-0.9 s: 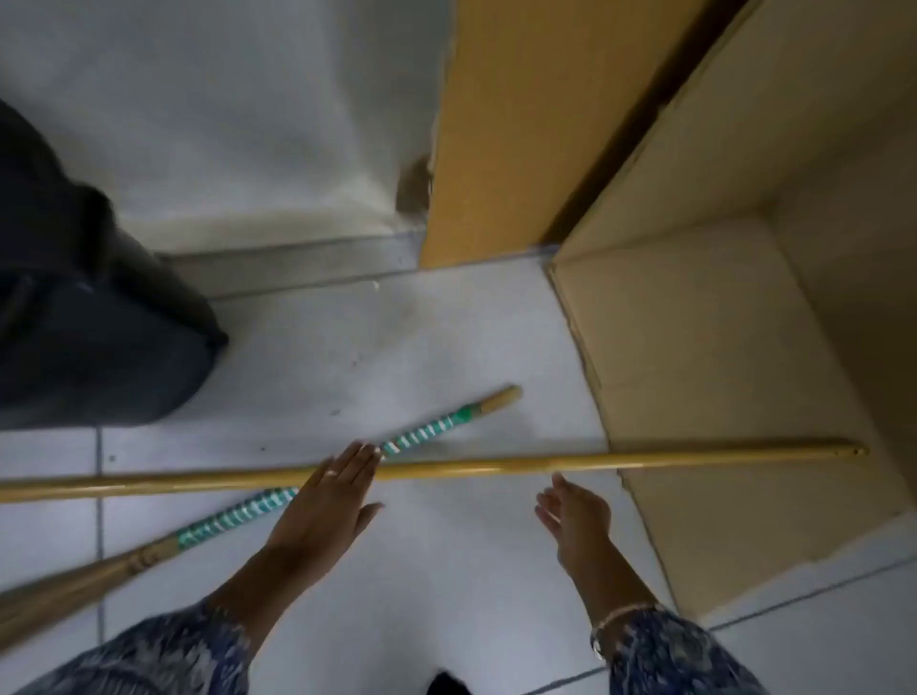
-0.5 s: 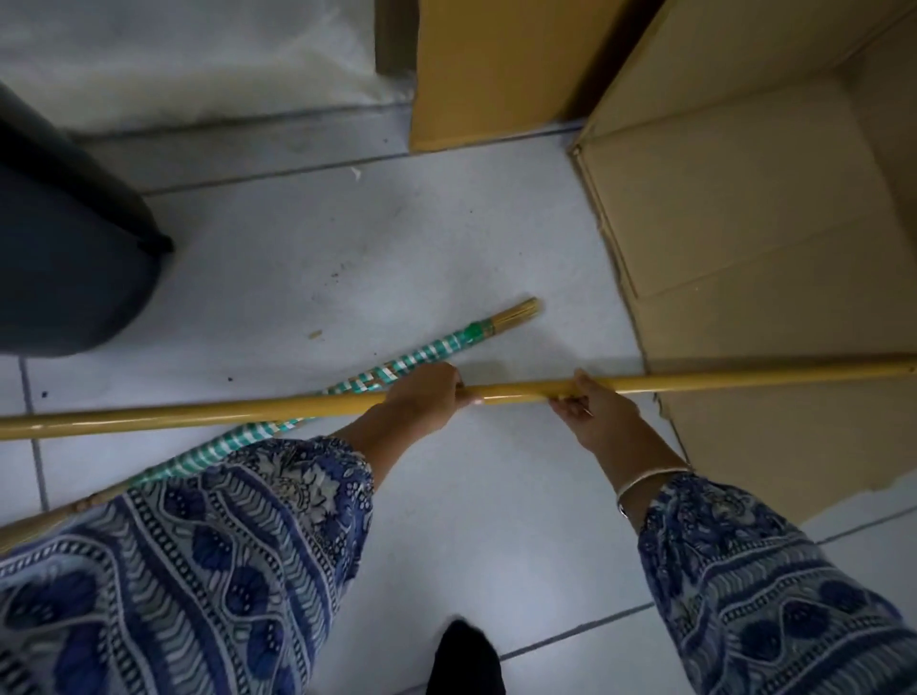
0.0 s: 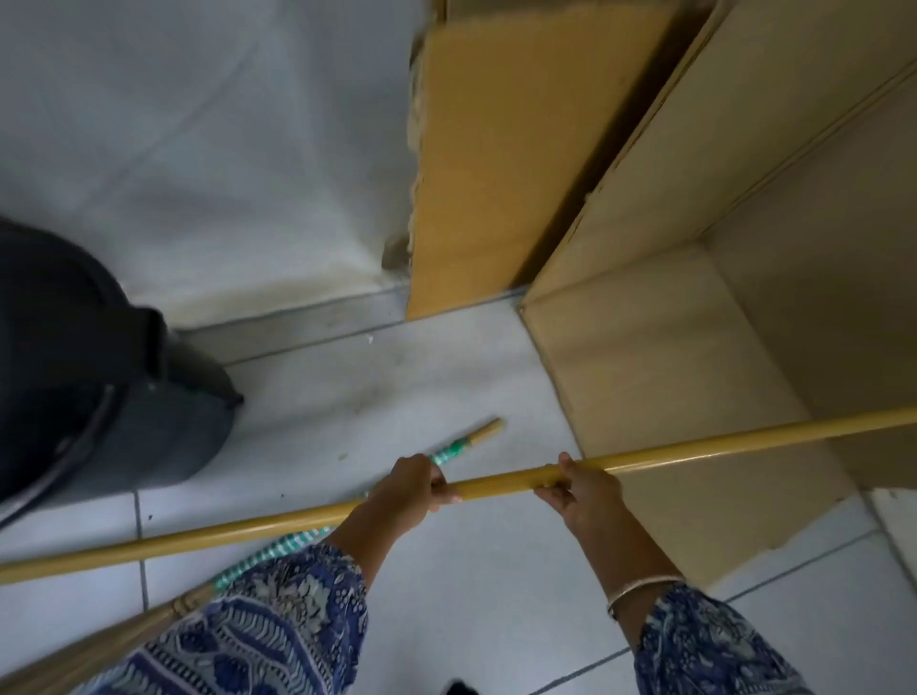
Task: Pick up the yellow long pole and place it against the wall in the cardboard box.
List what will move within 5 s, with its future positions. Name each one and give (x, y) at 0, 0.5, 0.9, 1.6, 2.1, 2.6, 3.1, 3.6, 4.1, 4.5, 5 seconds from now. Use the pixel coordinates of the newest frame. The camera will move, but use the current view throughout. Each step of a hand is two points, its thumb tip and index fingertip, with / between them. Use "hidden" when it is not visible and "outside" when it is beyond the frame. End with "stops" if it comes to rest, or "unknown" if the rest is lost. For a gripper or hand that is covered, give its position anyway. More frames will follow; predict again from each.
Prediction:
yellow-handled dust mop with blue head: (415, 499) (614, 358) hidden hidden hidden hidden hidden hidden hidden hidden hidden
left hand: (462, 490)/(447, 499) (546, 391)/(538, 443) unknown
right hand: (557, 451)/(555, 458) outside unknown

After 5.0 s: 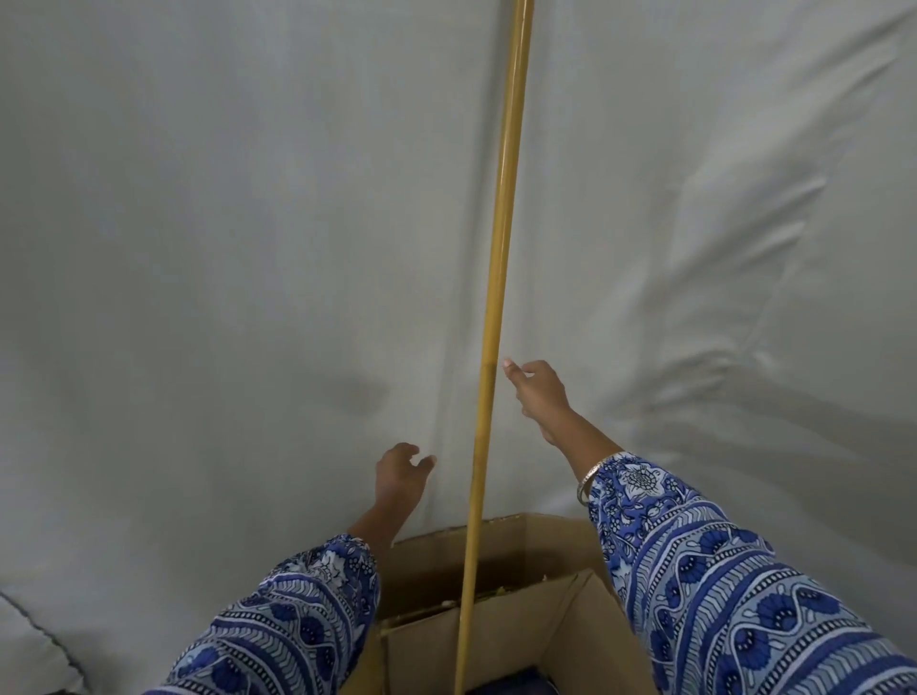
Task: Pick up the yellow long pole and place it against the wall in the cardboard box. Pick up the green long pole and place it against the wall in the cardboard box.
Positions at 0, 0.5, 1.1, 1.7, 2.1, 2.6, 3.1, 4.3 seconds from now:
straw broom with green striped handle: hidden hidden outside outside outside outside outside (603, 593)
left hand: (429, 459)/(414, 454) (301, 590)/(299, 586) outside outside outside outside outside (599, 591)/(597, 585)
right hand: (506, 365)/(521, 373) (490, 507)/(484, 517) outside outside outside outside outside (611, 524)/(611, 517)

